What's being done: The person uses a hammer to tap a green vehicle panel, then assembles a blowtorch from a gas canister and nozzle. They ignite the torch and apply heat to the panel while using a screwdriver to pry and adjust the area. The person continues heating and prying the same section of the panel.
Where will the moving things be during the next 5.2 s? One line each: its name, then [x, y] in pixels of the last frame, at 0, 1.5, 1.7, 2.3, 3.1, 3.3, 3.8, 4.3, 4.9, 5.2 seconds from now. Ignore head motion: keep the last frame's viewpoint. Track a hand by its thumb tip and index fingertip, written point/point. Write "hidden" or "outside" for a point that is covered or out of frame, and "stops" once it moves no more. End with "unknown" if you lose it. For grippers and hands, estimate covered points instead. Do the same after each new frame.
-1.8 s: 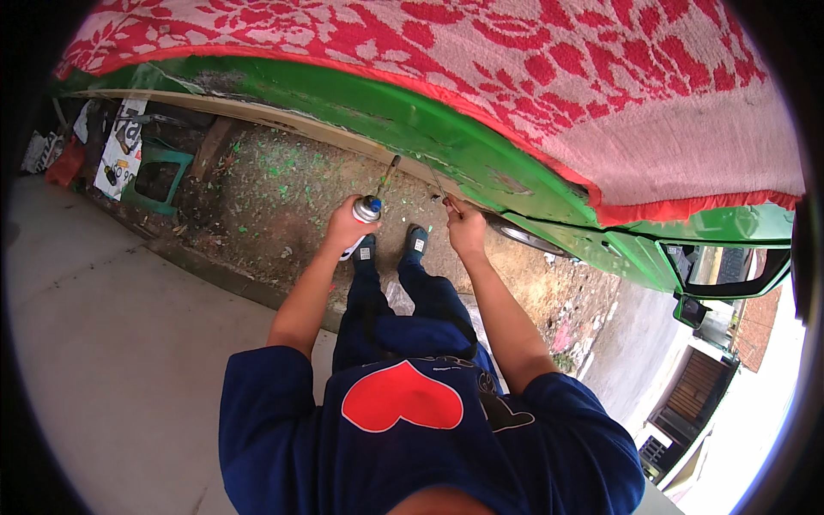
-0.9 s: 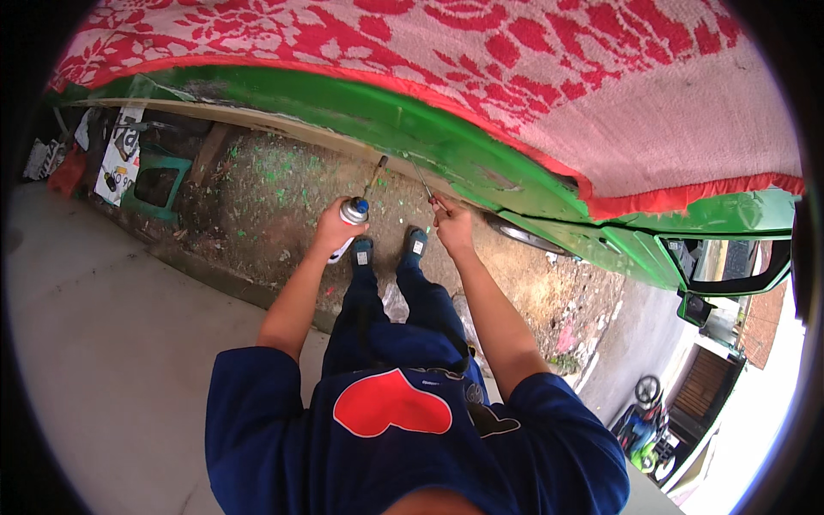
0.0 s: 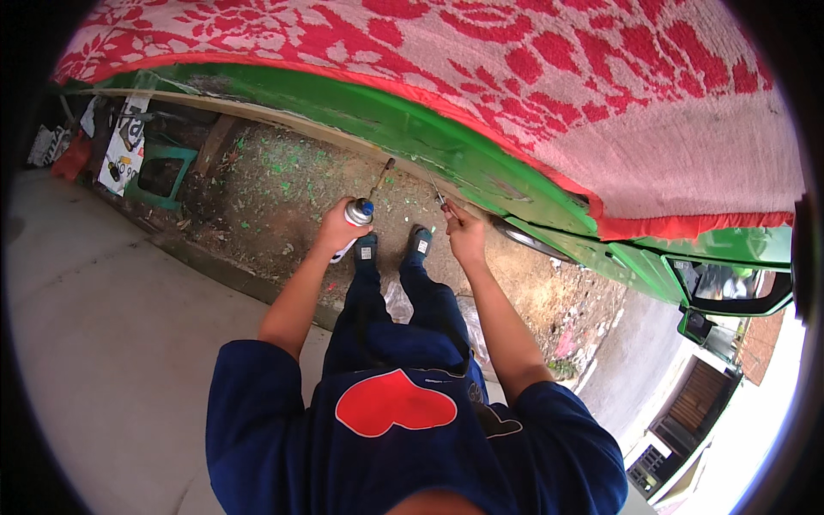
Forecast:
red-handled screwdriver: [443, 203] [440, 200] [440, 198] [434, 196] [438, 193] [439, 193] [438, 188] [435, 185] [437, 177] [432, 176]
right hand: [444, 211]/[444, 202] [443, 211]/[443, 202] [442, 208]/[443, 198] [435, 204]/[436, 196] [442, 204]/[443, 194] [440, 202]/[441, 193] [441, 195]/[442, 185] [441, 191]/[440, 183] [442, 183]/[438, 177] [436, 180]/[433, 177]

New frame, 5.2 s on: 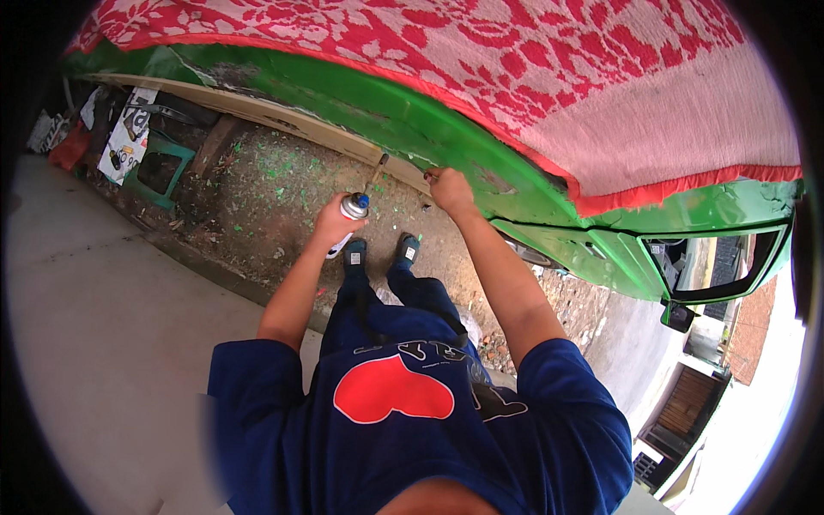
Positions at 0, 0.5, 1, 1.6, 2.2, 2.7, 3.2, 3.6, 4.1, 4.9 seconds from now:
gas canister blowtorch with blue knob: [355, 205] [354, 203] [350, 202] [354, 202] [359, 205] [373, 203] stops
red-handled screwdriver: [426, 174] [437, 190] [437, 185] [438, 184] [446, 192] [458, 205] [460, 221] stops
left hand: [365, 222]/[349, 196] [365, 219]/[349, 192] [362, 218]/[347, 193] [363, 220]/[349, 195] [368, 223]/[354, 197] [382, 220]/[370, 195] stops
right hand: [430, 177]/[427, 175] [440, 195]/[439, 190] [438, 188]/[439, 183] [441, 188]/[439, 186] [446, 196]/[447, 191] [464, 217]/[460, 211] [466, 230]/[463, 223] stops

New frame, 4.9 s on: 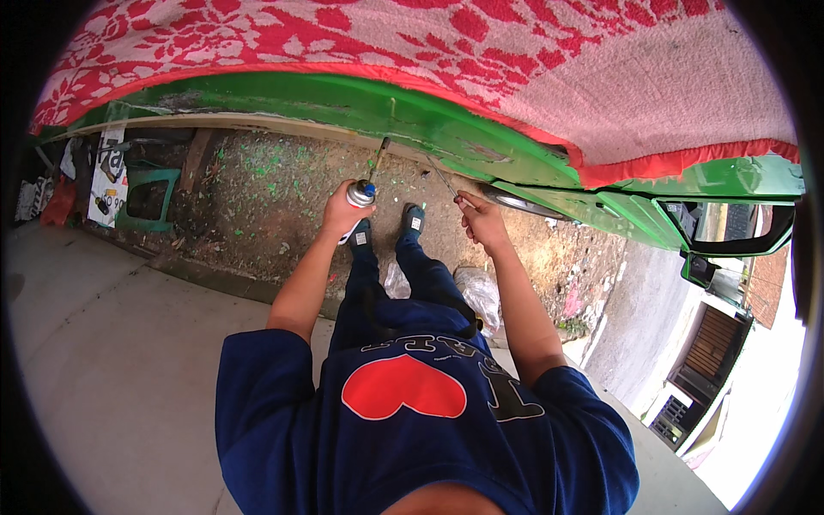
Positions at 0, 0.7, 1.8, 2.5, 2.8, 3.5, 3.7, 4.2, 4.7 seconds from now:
gas canister blowtorch with blue knob: [362, 193] [321, 228] [351, 266] [349, 260] [351, 255] [353, 258] [352, 259] [359, 263] [366, 266]
red-handled screwdriver: [455, 194] [399, 182] [388, 215] [384, 209] [384, 207] [380, 209] [383, 214] [385, 216] [397, 216]
left hand: [373, 208]/[356, 184] [333, 239]/[304, 219] [364, 267]/[329, 270] [361, 258]/[327, 263] [361, 257]/[329, 260] [365, 257]/[332, 262] [365, 260]/[332, 264] [373, 261]/[338, 266] [376, 267]/[348, 267]
right hand: [461, 203]/[456, 196] [403, 206]/[404, 203] [380, 260]/[395, 236] [378, 263]/[389, 232] [379, 257]/[391, 227] [377, 262]/[388, 232] [379, 259]/[387, 230] [383, 269]/[385, 237] [392, 262]/[398, 235]

